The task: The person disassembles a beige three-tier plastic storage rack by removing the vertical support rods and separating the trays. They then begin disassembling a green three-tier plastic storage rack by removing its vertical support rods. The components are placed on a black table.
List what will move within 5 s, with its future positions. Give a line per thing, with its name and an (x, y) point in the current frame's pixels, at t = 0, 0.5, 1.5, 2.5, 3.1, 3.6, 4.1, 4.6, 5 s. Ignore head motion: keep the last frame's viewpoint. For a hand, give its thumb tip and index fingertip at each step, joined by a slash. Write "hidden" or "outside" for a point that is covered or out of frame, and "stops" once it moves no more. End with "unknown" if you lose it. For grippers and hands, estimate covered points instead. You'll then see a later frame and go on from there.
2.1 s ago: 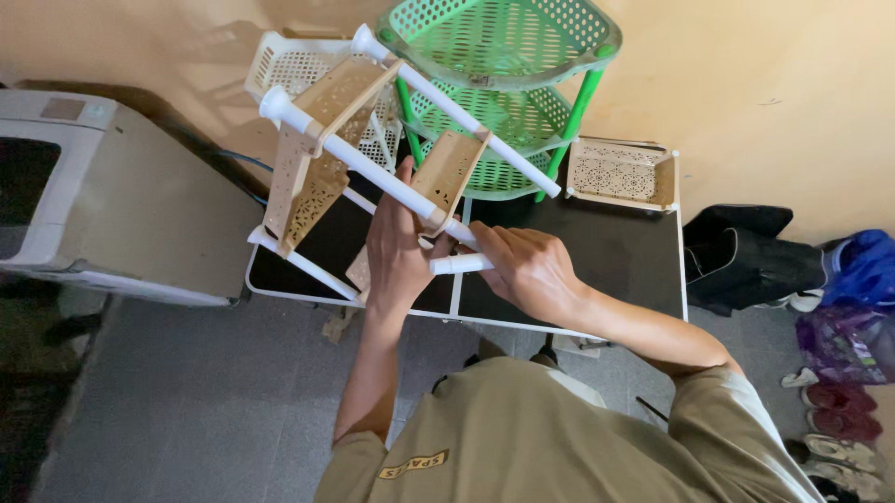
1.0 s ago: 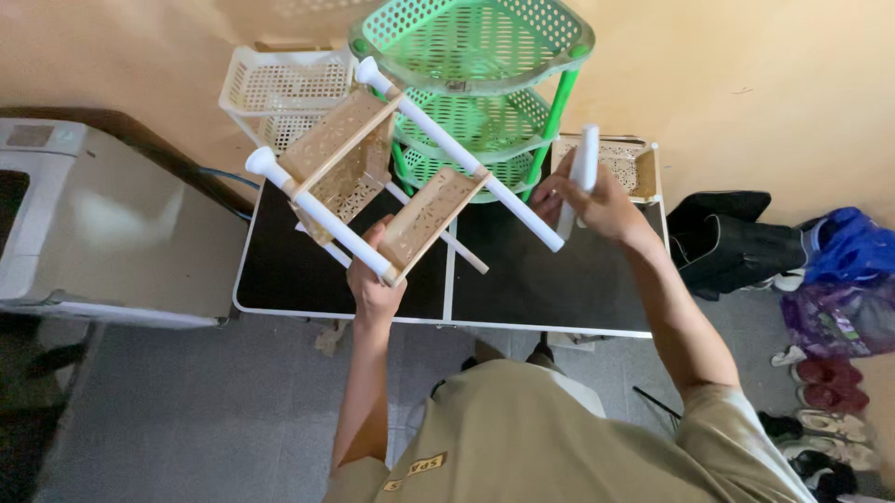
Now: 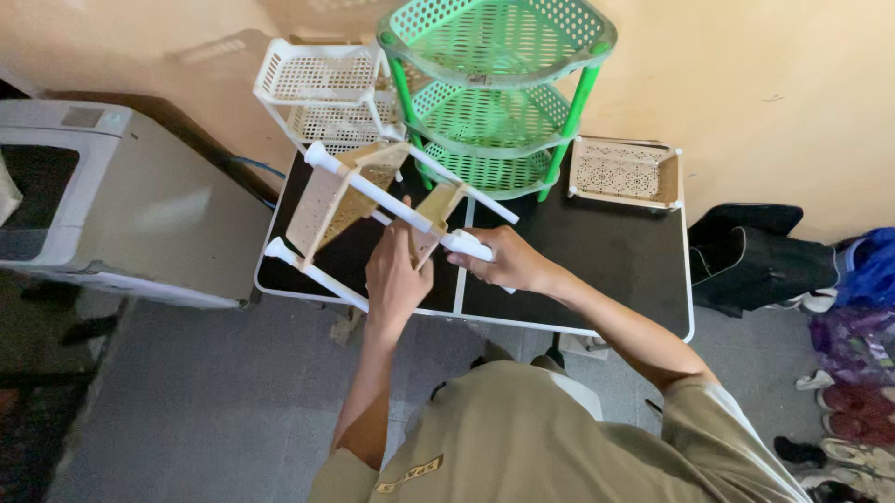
beige plastic rack with white legs: (371, 210) (384, 184) (490, 212) (605, 191) (567, 194) (535, 234) (497, 243) (492, 238) (492, 234)
bunch of white plastic rods: (473, 249) (491, 243) (657, 273) (643, 294) (685, 309) (683, 298) (662, 205) (654, 173) (626, 168)
left hand: (426, 251)/(404, 203) (413, 233)/(396, 193) (448, 285)/(434, 258) (594, 253)/(608, 226) (556, 240)/(563, 215) (514, 286)/(515, 257) (492, 289)/(484, 271) (483, 289)/(476, 270) (480, 284)/(478, 270)
right hand: (455, 266)/(449, 251) (471, 240)/(461, 259) (621, 268)/(619, 265) (640, 317)/(655, 284) (673, 297)/(647, 295) (670, 272)/(670, 274) (659, 171)/(646, 170) (669, 160)/(654, 165) (650, 182)/(637, 183)

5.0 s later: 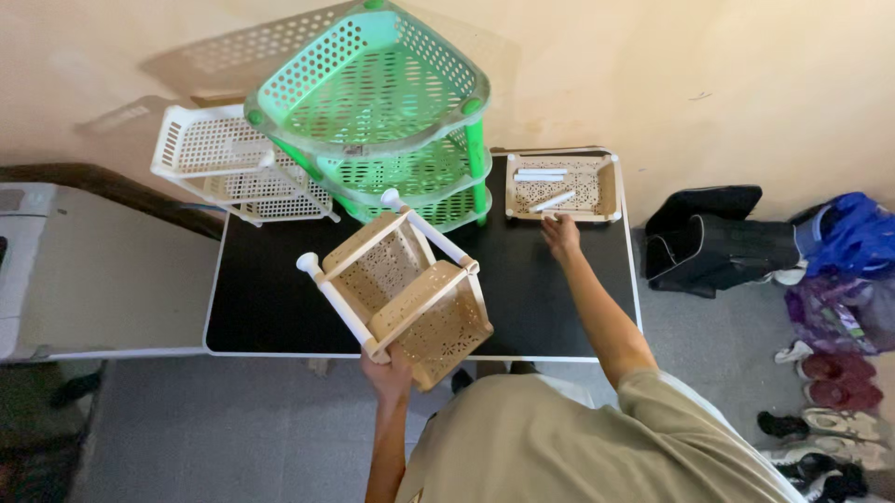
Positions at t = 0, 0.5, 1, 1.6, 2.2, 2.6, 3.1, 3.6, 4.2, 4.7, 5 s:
beige plastic rack with white legs: (399, 286) (443, 266) (487, 259) (490, 320) (497, 294) (495, 292) (484, 280) (488, 279) (481, 313) (466, 305) (466, 314)
beige perforated tray: hidden hidden hidden (555, 325) (555, 295) (555, 286) (549, 263) (558, 269) (547, 296) (534, 306) (528, 306)
left hand: (392, 340)/(388, 325) (434, 339)/(431, 324) (485, 339)/(479, 312) (524, 310)/(503, 299) (537, 311)/(520, 296) (535, 320)/(521, 309) (538, 321)/(519, 311) (540, 316)/(523, 305) (502, 271)/(479, 243) (524, 320)/(503, 316) (521, 325)/(503, 316)
right hand: (559, 204)/(550, 204) (559, 283)/(505, 277) (626, 223)/(572, 233) (581, 253)/(578, 250) (565, 277)/(550, 276) (566, 290)/(551, 277) (569, 291)/(557, 275) (574, 293)/(568, 271) (570, 342)/(564, 335) (550, 302)/(541, 300) (539, 292)/(536, 306)

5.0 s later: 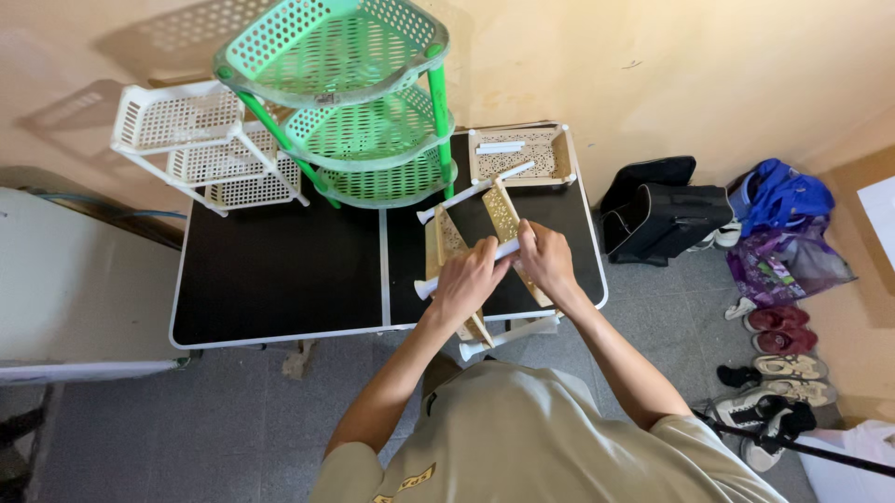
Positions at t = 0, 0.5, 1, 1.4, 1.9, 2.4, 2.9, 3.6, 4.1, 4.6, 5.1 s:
beige plastic rack with white legs: (454, 251) (455, 253) (464, 246) (471, 234) (482, 264) (464, 254) (460, 277) (474, 252) (466, 238) (463, 252) (453, 265)
beige perforated tray: (513, 238) (516, 231) (526, 220) (525, 190) (527, 208) (515, 204) (512, 227) (516, 195) (511, 188) (523, 205) (527, 243)
left hand: (508, 257)/(490, 250) (512, 256)/(492, 249) (510, 259)/(507, 264) (516, 258)/(508, 257) (460, 152)/(456, 156) (491, 222)/(479, 210) (503, 239)/(489, 223) (512, 244)/(501, 230) (522, 256)/(508, 256) (480, 187)/(465, 188) (507, 243)/(492, 233)
right hand: (524, 221)/(521, 239) (517, 223)/(520, 237) (540, 220)/(539, 232) (549, 224)/(558, 232) (584, 266)/(588, 268) (570, 237)/(556, 234) (507, 200)/(506, 214) (526, 203)/(526, 215) (535, 205)/(538, 213) (545, 255)/(547, 251) (512, 212)/(506, 203)

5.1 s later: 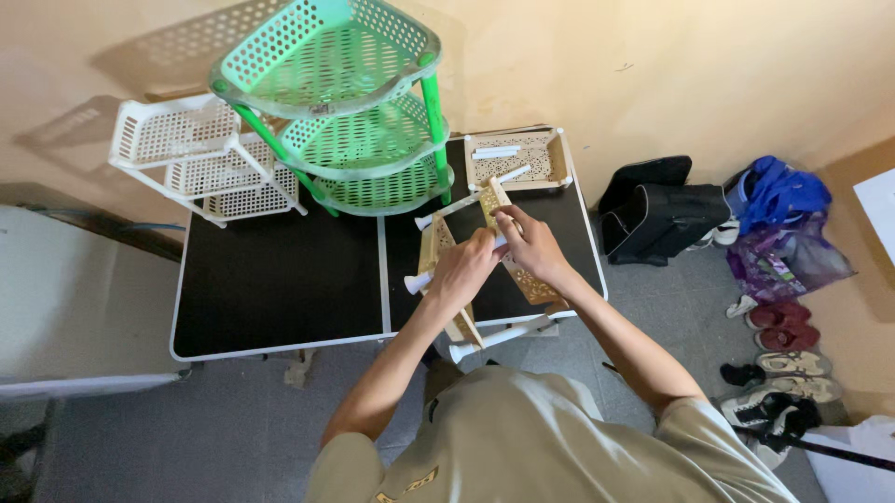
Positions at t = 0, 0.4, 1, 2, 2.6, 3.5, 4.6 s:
beige plastic rack with white legs: (447, 272) (470, 309) (480, 298) (486, 294) (476, 263) (422, 263) (381, 283)
beige perforated tray: (520, 249) (520, 253) (528, 256) (528, 250) (542, 177) (644, 164) (541, 257)
left hand: (501, 249)/(486, 240) (500, 255)/(491, 249) (510, 250)/(493, 242) (506, 247)/(488, 243) (459, 231)/(455, 220) (361, 300)/(368, 306) (323, 343)/(333, 345)
right hand: (505, 219)/(499, 210) (503, 223)/(494, 223) (510, 218)/(509, 220) (506, 215)/(514, 212) (593, 114)/(576, 115) (759, 176)/(736, 160) (514, 277)/(504, 255)

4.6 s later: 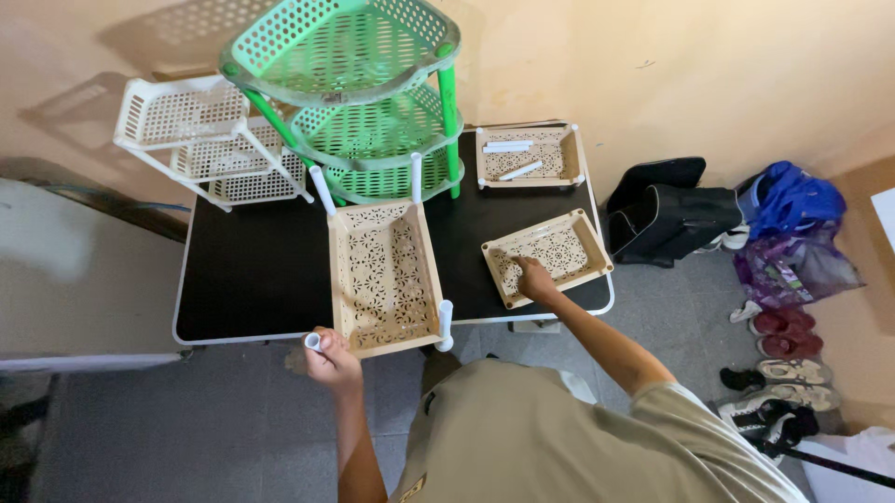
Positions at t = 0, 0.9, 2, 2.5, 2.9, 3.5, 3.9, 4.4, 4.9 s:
beige plastic rack with white legs: (385, 277) (389, 260) (433, 261) (464, 248) (468, 252) (396, 211) (402, 155) (408, 121) (442, 138)
beige perforated tray: (548, 258) (544, 183) (523, 207) stops
bunch of white plastic rods: hidden hidden hidden hidden hidden (513, 288) (457, 258) (448, 245) (585, 214)
left hand: (323, 335)/(334, 338) (328, 321)/(341, 322) (287, 284)/(314, 297) (321, 196)/(342, 220) (309, 182)/(337, 160) (426, 259)/(416, 247) (396, 214)/(391, 207) (393, 188)/(372, 167) (399, 212)/(378, 179)
right hand: (519, 275)/(509, 252) (527, 228)/(522, 225) (542, 207)/(527, 196) (573, 198)/(563, 190) (558, 233)/(545, 226) (473, 280)/(470, 249) (460, 269)/(464, 250) (460, 243)/(471, 269) (558, 239)/(555, 228)

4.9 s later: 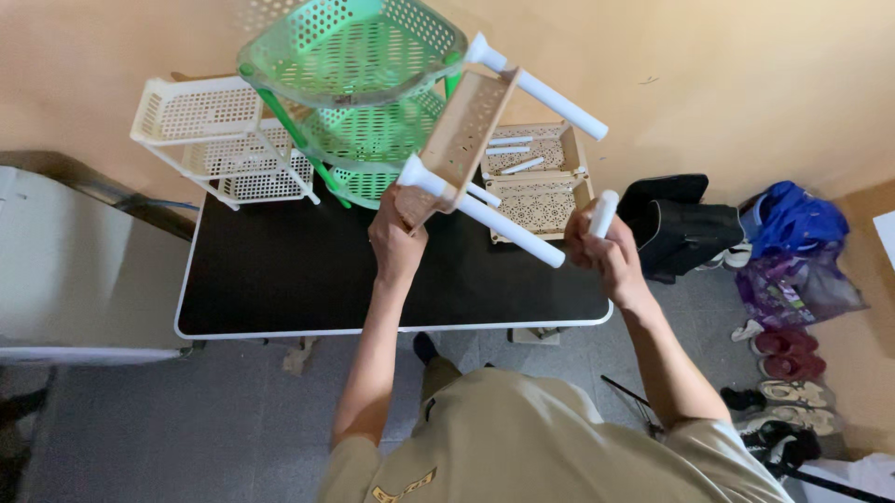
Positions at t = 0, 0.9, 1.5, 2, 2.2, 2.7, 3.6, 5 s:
beige plastic rack with white legs: (461, 142) (471, 155) (424, 151) (444, 212) (436, 215) (468, 213) (447, 219) (434, 251)
bunch of white plastic rods: (603, 217) (542, 210) (562, 230) (569, 163) (558, 194) (521, 241) (509, 244) (544, 223)
left hand: (417, 213)/(398, 180) (419, 209)/(411, 178) (401, 215)/(387, 188) (413, 224)/(397, 204) (402, 225)/(392, 200) (479, 246)/(474, 184) (465, 216)/(468, 193) (405, 261)/(398, 239)
right hand: (576, 240)/(572, 230) (511, 236)/(494, 245) (554, 228)/(537, 236) (543, 191)/(552, 183) (531, 219)/(538, 222) (517, 257)/(521, 237) (504, 257)/(508, 246) (552, 213)/(540, 214)

